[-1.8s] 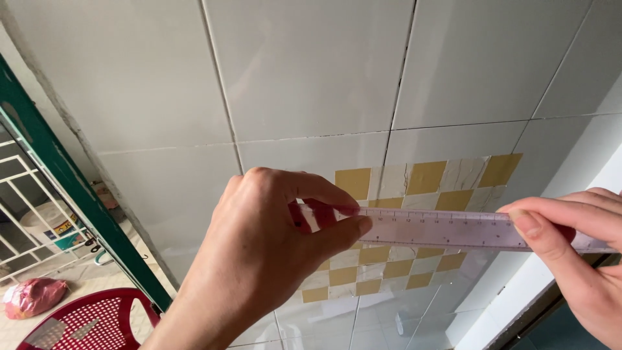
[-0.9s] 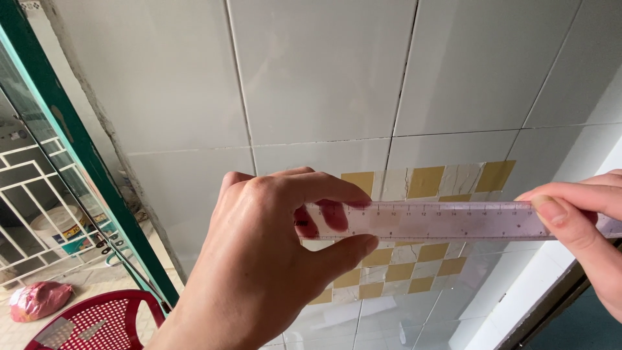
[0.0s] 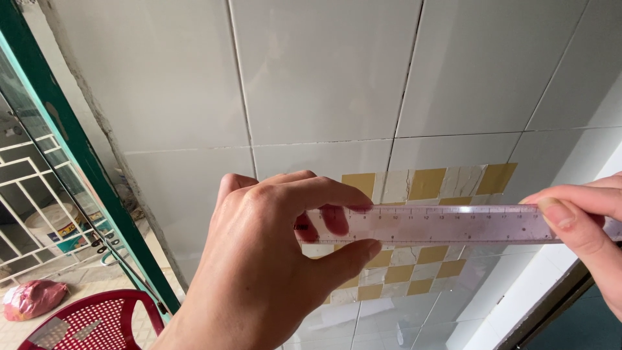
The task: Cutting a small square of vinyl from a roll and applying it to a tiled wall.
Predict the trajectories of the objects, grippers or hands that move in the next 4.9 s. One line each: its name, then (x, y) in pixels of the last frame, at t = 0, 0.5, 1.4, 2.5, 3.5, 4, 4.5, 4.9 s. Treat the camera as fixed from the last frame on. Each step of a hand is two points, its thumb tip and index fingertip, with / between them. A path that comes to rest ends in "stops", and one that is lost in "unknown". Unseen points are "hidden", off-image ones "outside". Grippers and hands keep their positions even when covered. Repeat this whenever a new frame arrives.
translucent pink plastic ruler: (457, 225) (445, 216) (422, 213) (371, 290) outside outside outside outside
left hand: (381, 253)/(370, 214) (369, 244)/(362, 207) (348, 238)/(339, 205) (327, 309)/(319, 287) outside outside outside outside
right hand: (551, 201)/(526, 202) (535, 192)/(513, 196) (503, 189)/(484, 194) (410, 281)/(405, 284) outside outside outside outside

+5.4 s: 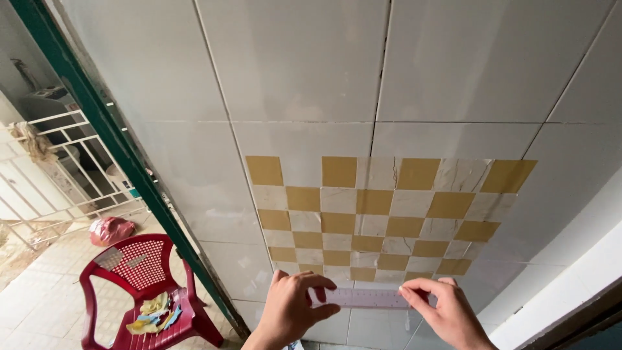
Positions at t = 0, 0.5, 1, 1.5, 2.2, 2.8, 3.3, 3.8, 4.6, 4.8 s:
translucent pink plastic ruler: (371, 298) (372, 288) (386, 274) (382, 269) (384, 271) (325, 259) (317, 192) stops
left hand: (339, 308)/(334, 291) (335, 299)/(330, 282) (342, 289)/(336, 269) (337, 286)/(330, 265) (338, 288)/(331, 266) (305, 239)/(313, 227) (315, 159)/(322, 110) (316, 159)/(322, 115) stops
right hand: (402, 291)/(400, 295) (404, 285)/(403, 285) (424, 271)/(423, 269) (420, 263)/(420, 264) (426, 265)/(425, 266) (339, 279)/(339, 278) (321, 221)/(325, 223) (316, 215)/(321, 218) stops

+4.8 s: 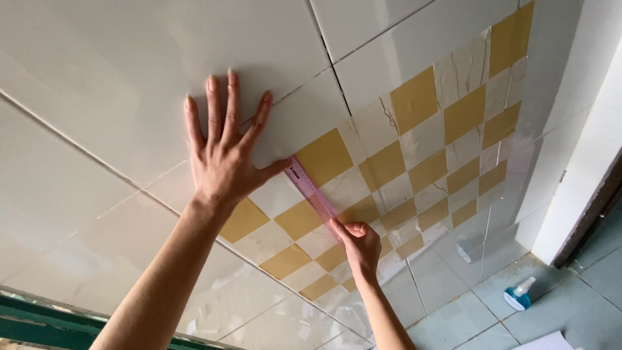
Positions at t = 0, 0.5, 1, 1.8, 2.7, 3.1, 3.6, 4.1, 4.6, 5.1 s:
translucent pink plastic ruler: (317, 198) (316, 198) (317, 200) (316, 201) (315, 200) (315, 201) (315, 202) (315, 202) (316, 203) (405, 288)
left hand: (300, 160)/(269, 93) (301, 155)/(267, 91) (302, 156)/(268, 92) (301, 164)/(270, 93) (299, 164)/(269, 93) (298, 165)/(269, 93) (296, 164)/(270, 96) (297, 165)/(269, 95) (292, 167)/(277, 98) (318, 251)/(312, 230)
right hand: (333, 221)/(340, 228) (333, 229)/(353, 224) (326, 232)/(354, 227) (327, 230)/(355, 240) (327, 230)/(353, 241) (327, 230)/(353, 241) (329, 231)/(343, 225) (329, 232)/(342, 228) (336, 241)/(349, 238) (455, 344)/(454, 324)

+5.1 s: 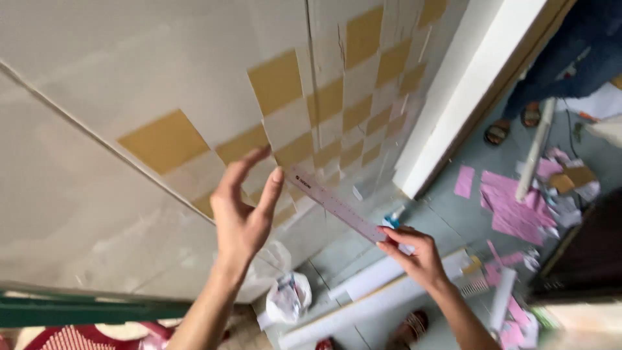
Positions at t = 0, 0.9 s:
translucent pink plastic ruler: (342, 210) (419, 319)
left hand: (285, 173)/(275, 154) (382, 332)/(373, 329)
right hand: (380, 246)/(379, 232) (454, 324)/(431, 300)

